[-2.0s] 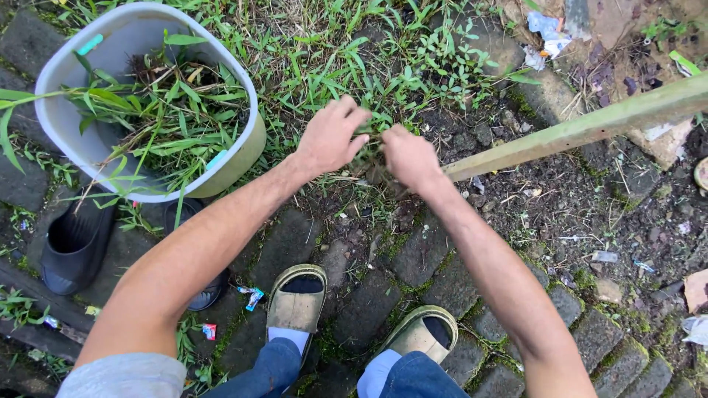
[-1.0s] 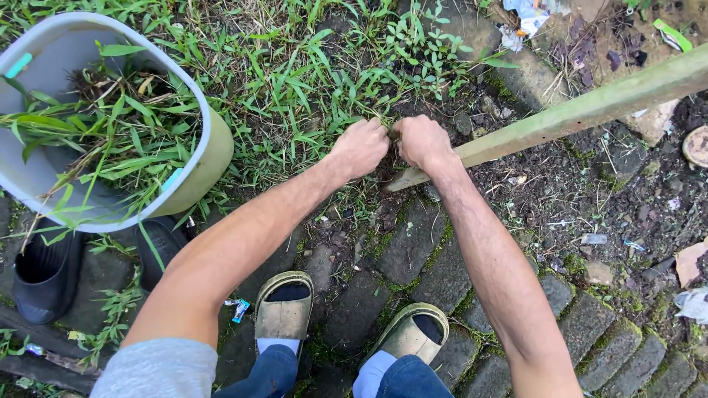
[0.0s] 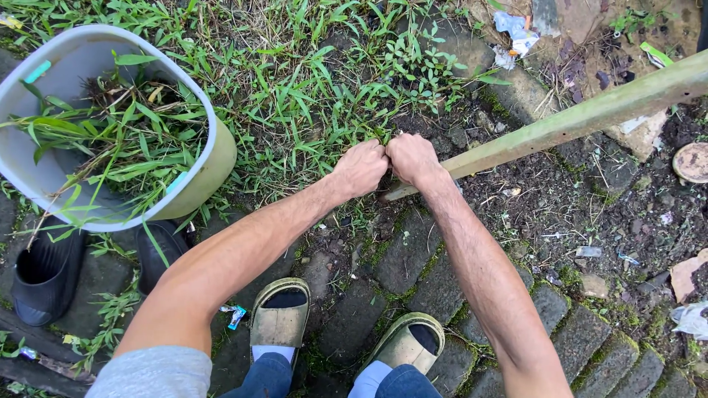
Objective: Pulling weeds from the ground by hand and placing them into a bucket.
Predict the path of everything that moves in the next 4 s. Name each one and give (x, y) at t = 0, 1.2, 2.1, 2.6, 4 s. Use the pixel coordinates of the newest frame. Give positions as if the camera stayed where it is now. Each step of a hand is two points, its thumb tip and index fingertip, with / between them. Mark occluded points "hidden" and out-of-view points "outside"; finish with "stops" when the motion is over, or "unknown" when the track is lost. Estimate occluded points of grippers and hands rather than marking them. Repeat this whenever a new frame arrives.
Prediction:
small green weed tuft: (386, 138) (350, 116) hidden hidden hidden
left hand: (373, 171)/(373, 166) (280, 119)/(298, 50) outside (345, 148)/(353, 137) (311, 188)/(323, 173)
right hand: (399, 159)/(399, 161) (354, 143)/(366, 129) (159, 132)/(162, 105) (399, 202)/(391, 189) (373, 191)/(369, 190)

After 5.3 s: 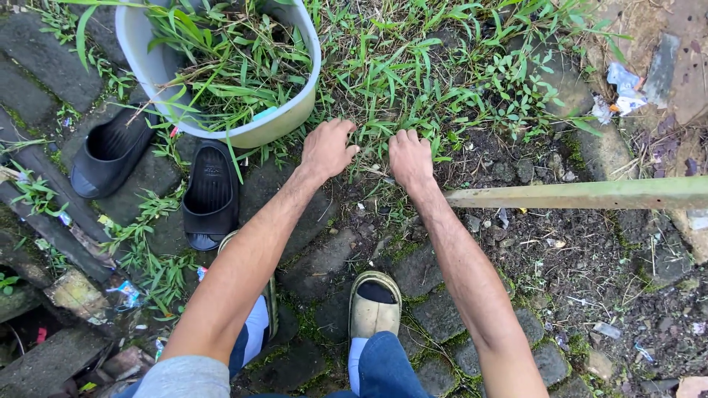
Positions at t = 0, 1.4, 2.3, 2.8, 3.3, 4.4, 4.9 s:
bunch of narrow-leaved weeds: (379, 130) (379, 130) (422, 133) (420, 135) (443, 134) (441, 152) (441, 154)
left hand: (360, 150)/(352, 130) (413, 161)/(414, 155) (403, 161)/(407, 153) (397, 175)/(404, 156) (428, 149)/(424, 138) (403, 159)/(407, 151) (381, 179)/(388, 175)
right hand: (399, 151)/(400, 143) (466, 163)/(468, 157) (423, 160)/(421, 152) (424, 169)/(418, 154) (444, 149)/(452, 144) (443, 169)/(445, 164) (444, 165)/(445, 161)

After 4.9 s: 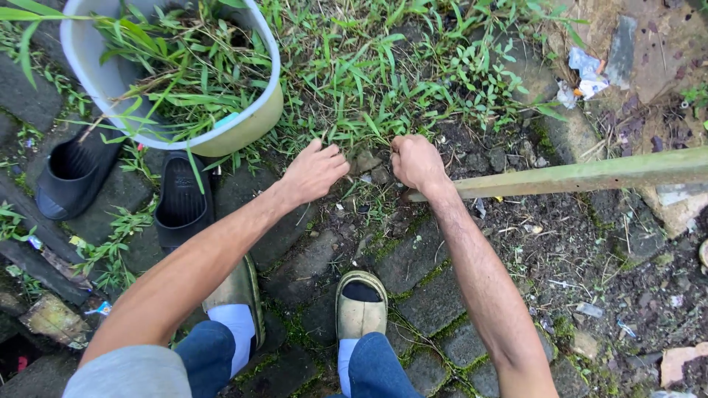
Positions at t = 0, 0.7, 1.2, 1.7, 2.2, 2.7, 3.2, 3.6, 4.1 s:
bunch of narrow-leaved weeds: (388, 143) (360, 134) (146, 35) hidden hidden hidden hidden hidden hidden
handful of leafy weeds: hidden hidden hidden hidden hidden (425, 73) (438, 86) (433, 103) (469, 97)
left hand: (336, 174)/(342, 168) (311, 151)/(304, 146) (134, 63)/(117, 54) (128, 61)/(101, 29) (315, 151)/(323, 142) (401, 135)/(420, 124) (411, 111)/(422, 94) (405, 119)/(414, 110) (424, 125)/(438, 112)
right hand: (396, 153)/(397, 149) (371, 137)/(366, 125) (184, 55)/(168, 28) (238, 59)/(233, 58) (383, 107)/(377, 104) (448, 120)/(439, 114) (438, 119)/(438, 107) (448, 118)/(446, 113) (474, 117)/(481, 114)

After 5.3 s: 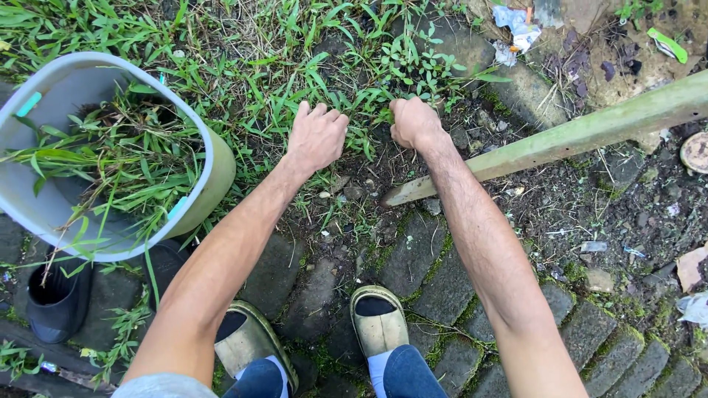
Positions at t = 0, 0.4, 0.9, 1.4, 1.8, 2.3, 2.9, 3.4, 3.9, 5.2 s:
handful of leafy weeds: (386, 115) (360, 125) (355, 135) (352, 148) (383, 113) hidden hidden (359, 165) (340, 185) hidden
left hand: (342, 131)/(338, 128) (327, 140)/(321, 134) (326, 148)/(321, 143) (325, 144)/(319, 141) (339, 153)/(339, 147) (344, 151)/(339, 147) (338, 154)/(332, 151) (334, 162)/(329, 156) (320, 182)/(315, 171) (36, 204)/(23, 179)
right hand: (399, 130)/(399, 118) (370, 136)/(369, 126) (374, 135)/(369, 132) (369, 159)/(363, 153) (398, 124)/(394, 114) (387, 119)/(394, 117) (390, 128)/(401, 126) (374, 167)/(379, 169) (359, 193)/(369, 199) (146, 163)/(146, 147)

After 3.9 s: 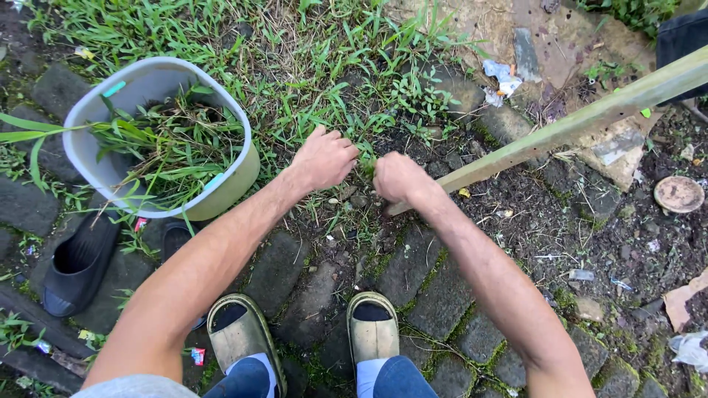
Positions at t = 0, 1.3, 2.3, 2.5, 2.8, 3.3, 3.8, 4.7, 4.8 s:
left hand: (352, 165)/(348, 157) (165, 132)/(159, 114) (372, 155)/(366, 138) (352, 146)/(351, 144) stops
right hand: (381, 178)/(389, 185) (243, 115)/(241, 106) (393, 148)/(394, 147) (391, 148)/(389, 146) (380, 145)/(372, 140) (373, 146)/(375, 148) (365, 144)/(369, 144) (367, 150)/(373, 149) (369, 151)/(373, 150)

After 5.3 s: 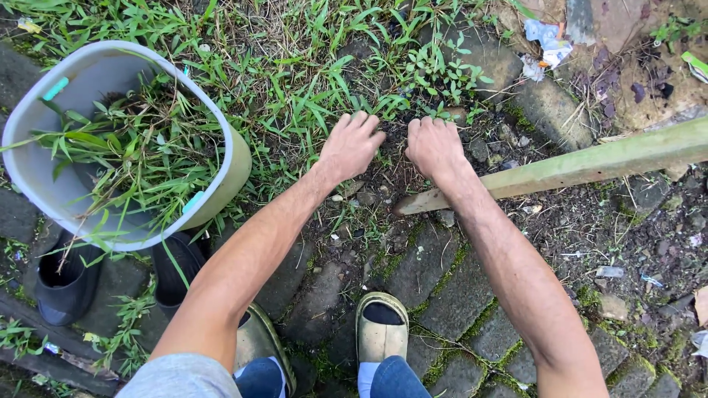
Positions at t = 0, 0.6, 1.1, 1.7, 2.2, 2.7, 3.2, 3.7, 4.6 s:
small grass sprig: hidden hidden hidden hidden hidden hidden (389, 133) (382, 152) (355, 157)
left hand: (365, 146)/(371, 139) (365, 154)/(362, 148) (359, 154)/(361, 142) (371, 156)/(375, 151) (374, 151)/(371, 142) (377, 155)/(376, 144) (364, 153)/(363, 144) (351, 159)/(348, 150) (347, 161)/(345, 150)
right hand: (411, 144)/(422, 133) (393, 156)/(389, 155) (391, 160)/(391, 154) (413, 156)/(410, 149) (403, 188)/(412, 174) (406, 203)/(412, 178) (416, 167)/(418, 165) (384, 163)/(387, 162) (360, 162)/(360, 163)

